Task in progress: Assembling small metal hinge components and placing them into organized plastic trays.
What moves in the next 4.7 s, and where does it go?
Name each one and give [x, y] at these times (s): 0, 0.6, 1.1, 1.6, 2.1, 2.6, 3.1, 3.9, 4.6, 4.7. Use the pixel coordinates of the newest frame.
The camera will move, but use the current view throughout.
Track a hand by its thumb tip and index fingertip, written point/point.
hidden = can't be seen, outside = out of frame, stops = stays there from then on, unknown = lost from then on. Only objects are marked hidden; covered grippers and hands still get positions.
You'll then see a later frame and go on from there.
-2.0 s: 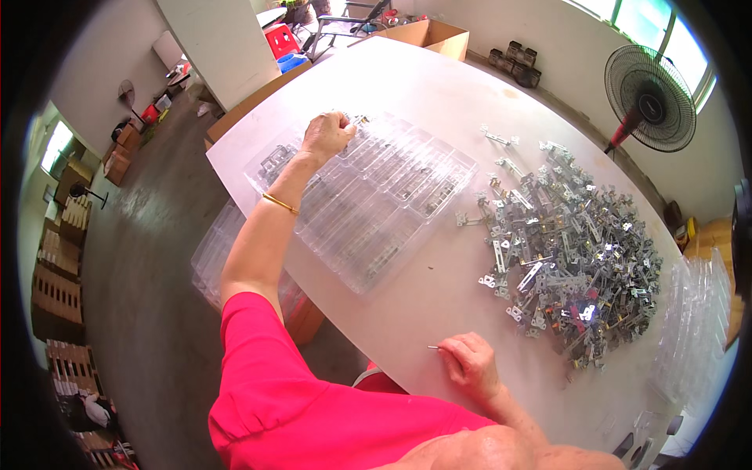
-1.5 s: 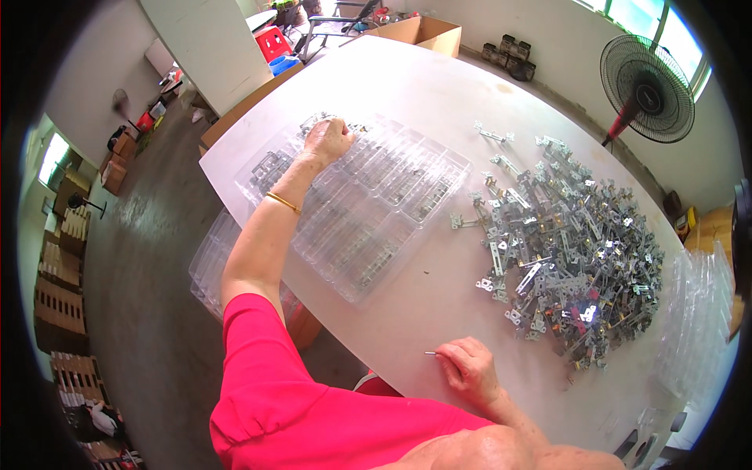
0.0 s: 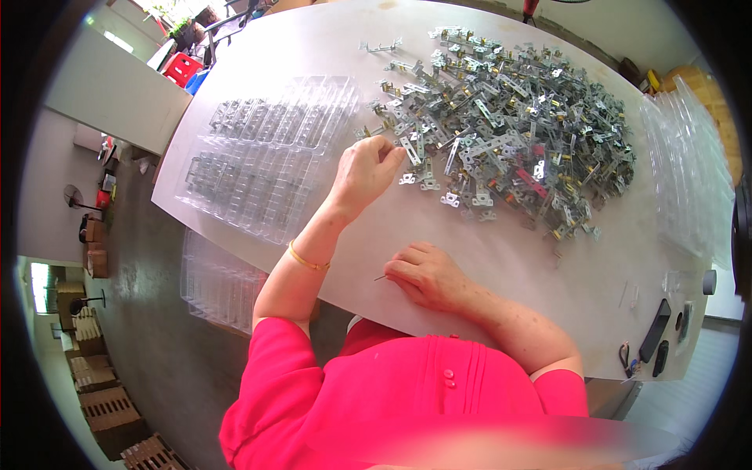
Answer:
thin metal pin tool: [381, 277] [379, 277] [380, 277] [381, 278] [382, 276] [393, 271] [404, 257] [415, 223] [417, 214] [417, 214]
small metal hinge bracket: [410, 150] [414, 152] [410, 147] [407, 157] [403, 155] [405, 198] [394, 197] [389, 227] [395, 232] [395, 231]
left hand: [401, 150]/[390, 159] [414, 144]/[402, 160] [404, 145]/[397, 159] [396, 158]/[388, 171] [397, 157]/[391, 170] [399, 182]/[398, 190] [390, 190]/[394, 181] [398, 209]/[398, 209] [402, 219]/[401, 224] [403, 219]/[401, 226]
right hand: [395, 278]/[392, 274] [394, 278]/[391, 273] [395, 278]/[393, 273] [395, 278]/[397, 275] [396, 277]/[396, 273] [406, 270]/[401, 268] [415, 257]/[411, 255] [425, 227]/[421, 228] [426, 217]/[422, 217] [427, 217]/[422, 217]

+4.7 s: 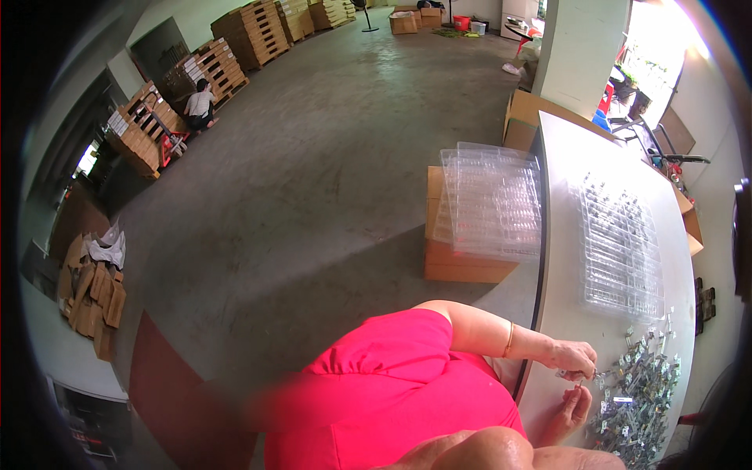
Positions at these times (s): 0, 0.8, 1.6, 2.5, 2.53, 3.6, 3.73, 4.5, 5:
small metal hinge bracket: [583, 375] [572, 371] [571, 371] [568, 377] [568, 377] [567, 369] [567, 368] [570, 363] [570, 361]
left hand: [587, 377]/[582, 377] [579, 375]/[577, 377] [577, 376]/[574, 379] [573, 381]/[570, 383] [573, 381]/[570, 383] [576, 371]/[572, 377] [577, 370]/[572, 376] [581, 365]/[575, 372] [581, 363]/[576, 370]

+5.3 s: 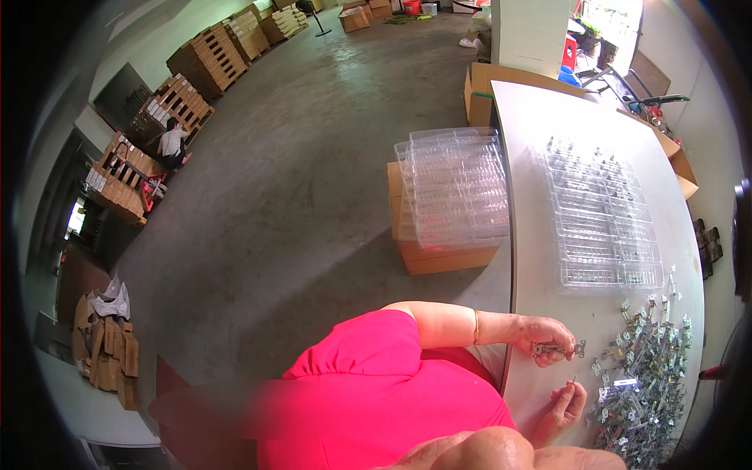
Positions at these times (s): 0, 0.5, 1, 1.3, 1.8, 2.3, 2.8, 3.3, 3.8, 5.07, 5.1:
thin metal pin tool: [575, 378] [574, 380] [573, 379] [573, 377] [575, 377] [579, 378] [615, 414] [625, 411] [622, 392] [614, 392] [614, 393]
small metal hinge bracket: [558, 349] [559, 350] [558, 350] [558, 347] [562, 347] [562, 350] [602, 398] [607, 381] [609, 378] [603, 389] [603, 390]
left hand: [571, 350]/[567, 358] [570, 351]/[566, 360] [571, 352]/[567, 360] [570, 349]/[567, 357] [573, 349]/[569, 357] [573, 352]/[570, 360] [611, 407]/[606, 410] [616, 378]/[612, 385] [622, 369]/[613, 381] [605, 393]/[607, 387] [605, 393]/[607, 388]
right hand: [570, 387]/[568, 384] [570, 388]/[568, 385] [569, 387]/[567, 385] [570, 385]/[568, 383] [571, 385]/[569, 381] [575, 386]/[574, 383] [613, 428]/[616, 419] [619, 419]/[623, 416] [618, 401]/[621, 400] stops

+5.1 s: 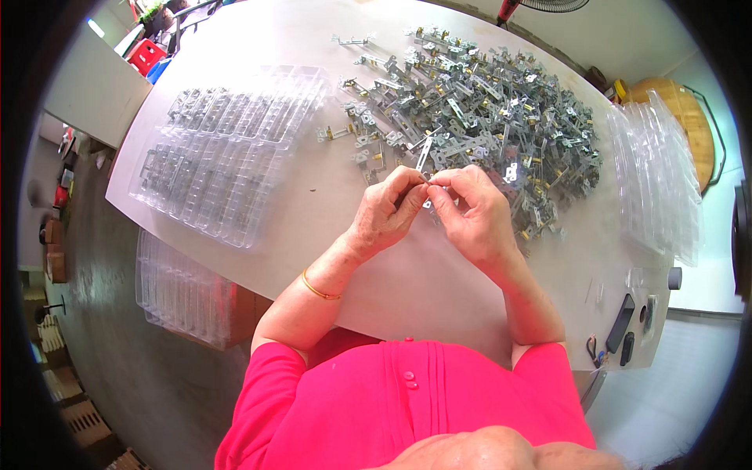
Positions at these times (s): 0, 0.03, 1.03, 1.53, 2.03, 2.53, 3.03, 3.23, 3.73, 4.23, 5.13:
thin metal pin tool: [428, 183] [429, 184] [433, 176] [434, 180] [436, 188] [436, 184] [470, 153] [482, 144] [449, 167] [428, 181] [433, 179]
small metal hinge bracket: [421, 192] [422, 192] [406, 185] [421, 186] [433, 201] [418, 201] [430, 172] [436, 156] [402, 181] [409, 192] [424, 185]
left hand: [426, 190]/[421, 184] [427, 191]/[421, 185] [398, 163]/[410, 173] [415, 178]/[419, 182] [429, 194]/[431, 199] [415, 177]/[422, 190] [394, 164]/[425, 157] [409, 182]/[418, 139] [381, 158]/[403, 166] [407, 171]/[413, 187] [432, 200]/[425, 200]
right hand: [437, 190]/[437, 182] [438, 189]/[438, 182] [443, 185]/[444, 184] [447, 187]/[448, 181] [444, 189]/[436, 191] [446, 198]/[449, 191] [464, 171]/[461, 167] [481, 153]/[473, 153] [450, 175]/[450, 176] [438, 192]/[438, 191] [440, 189]/[443, 184]

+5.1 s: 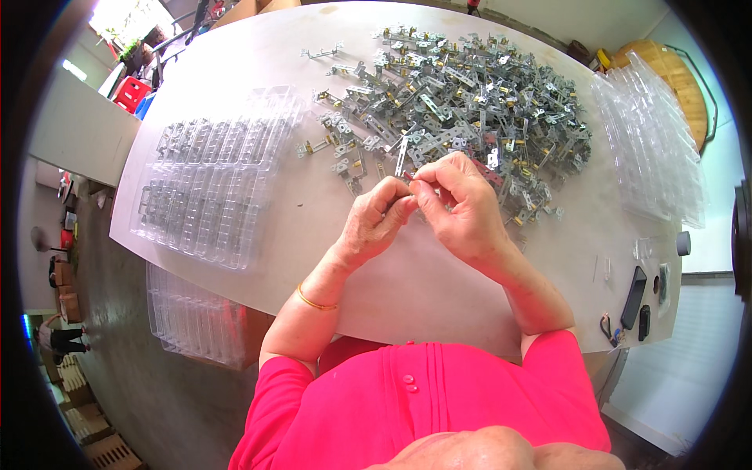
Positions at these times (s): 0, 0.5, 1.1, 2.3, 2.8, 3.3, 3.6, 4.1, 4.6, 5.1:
thin metal pin tool: [410, 179] [409, 172] [409, 173] [409, 179] [431, 156] [418, 166] [413, 174] [443, 171] [441, 166] [442, 158]
small metal hinge bracket: [405, 186] [378, 187] [387, 181] [402, 190] [417, 179] [404, 169] [404, 180] [429, 173] [431, 184] [425, 167]
left hand: [415, 199]/[410, 200] [366, 166]/[383, 183] [372, 171]/[385, 184] [411, 199]/[400, 188] [403, 196]/[407, 188] [404, 187]/[396, 169] [407, 190]/[399, 171] [413, 192]/[410, 176] [421, 203]/[429, 192] [415, 186]/[404, 172]
right hand: [419, 187]/[421, 182] [419, 182]/[423, 179] [419, 185]/[426, 184] [421, 183]/[417, 184] [442, 164]/[438, 163] [430, 177]/[431, 171] [424, 186]/[427, 184] [454, 162]/[454, 162] [458, 163]/[450, 165] [453, 157]/[452, 158]

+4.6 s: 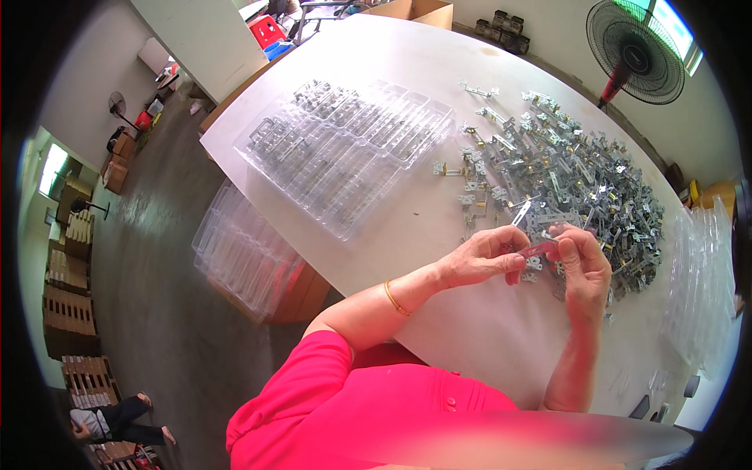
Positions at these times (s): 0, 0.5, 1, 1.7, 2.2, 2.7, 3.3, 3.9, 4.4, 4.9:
thin metal pin tool: [551, 239] [553, 232] [440, 285] [435, 288] [434, 289] [431, 288] stops
small metal hinge bracket: [536, 249] [536, 234] [353, 140] [300, 154] [305, 158] hidden hidden hidden hidden hidden
small metal hinge bracket: [448, 170] [448, 170] [448, 170] [448, 170] [448, 170] [448, 170] [453, 163] [451, 163] [466, 167] [468, 169]
left hand: [522, 261]/[529, 255] [519, 245]/[518, 229] [349, 156]/[346, 148] [298, 162]/[292, 160] [303, 164]/[294, 162] [373, 180]/[367, 173] [446, 176]/[445, 170] [451, 182]/[443, 174] [470, 191]/[460, 180] [467, 188]/[456, 184]
right hand: [565, 242]/[558, 241] [561, 235]/[559, 236] [450, 288]/[452, 285] [444, 289]/[448, 286] [444, 290]/[447, 287] [440, 290]/[443, 286] stops

